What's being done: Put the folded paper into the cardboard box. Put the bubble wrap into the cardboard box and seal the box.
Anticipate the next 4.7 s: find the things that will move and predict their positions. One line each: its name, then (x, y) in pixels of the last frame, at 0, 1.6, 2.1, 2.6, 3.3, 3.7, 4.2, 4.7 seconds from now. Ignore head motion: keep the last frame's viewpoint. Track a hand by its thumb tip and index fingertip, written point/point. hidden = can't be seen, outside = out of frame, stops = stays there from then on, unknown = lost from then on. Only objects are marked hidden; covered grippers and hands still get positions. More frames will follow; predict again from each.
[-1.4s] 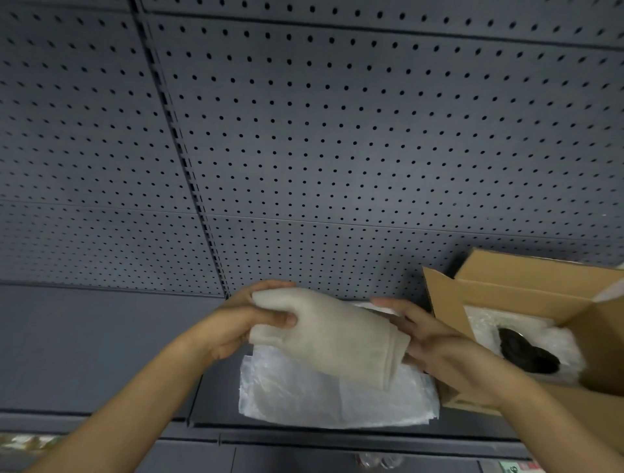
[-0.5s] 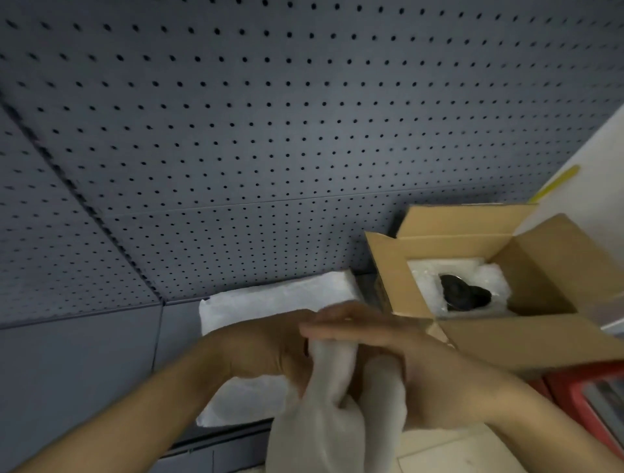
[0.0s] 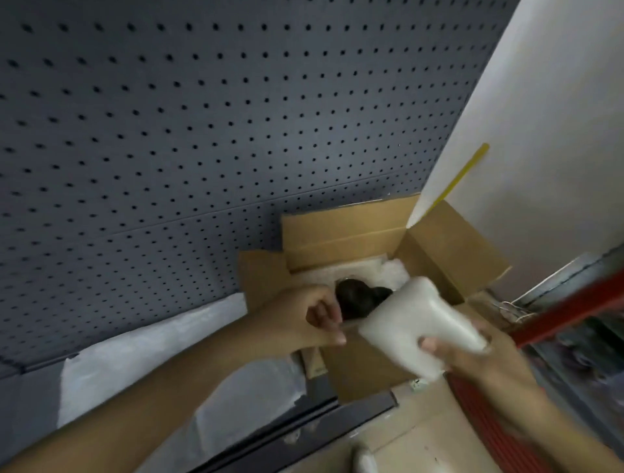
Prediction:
folded off-white paper: (421, 327) hidden hidden (395, 304) (392, 306) (399, 302) (393, 306) (386, 311)
left hand: (346, 346)/(342, 328) (428, 328)/(402, 336) (427, 328)/(402, 334) (444, 326)/(414, 331) (323, 312)/(325, 311) (329, 306)/(321, 296) (254, 313)/(248, 271) (40, 452)/(46, 388)

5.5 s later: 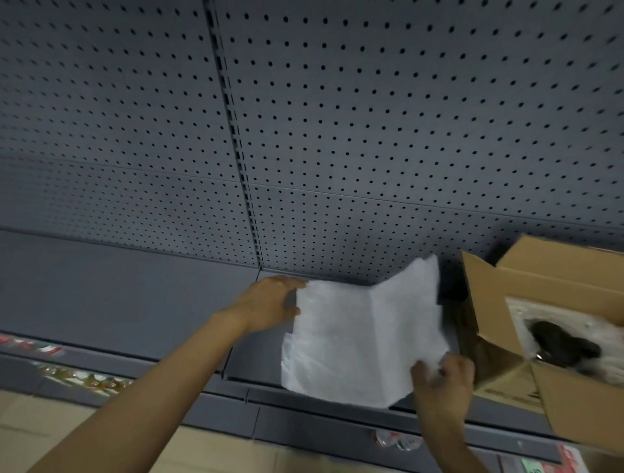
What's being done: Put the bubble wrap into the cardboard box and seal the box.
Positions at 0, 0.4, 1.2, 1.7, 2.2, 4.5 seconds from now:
white bubble wrap sheet: (366, 336) (361, 351) (412, 262) (549, 270) outside (578, 307)
left hand: (301, 309)/(306, 279) (288, 314)/(295, 290) (331, 155)/(349, 159) (481, 220)/(470, 198) (596, 298)/(595, 237) unknown
right hand: (420, 371)/(428, 367) outside/(339, 393) (515, 293)/(539, 256) outside outside unknown

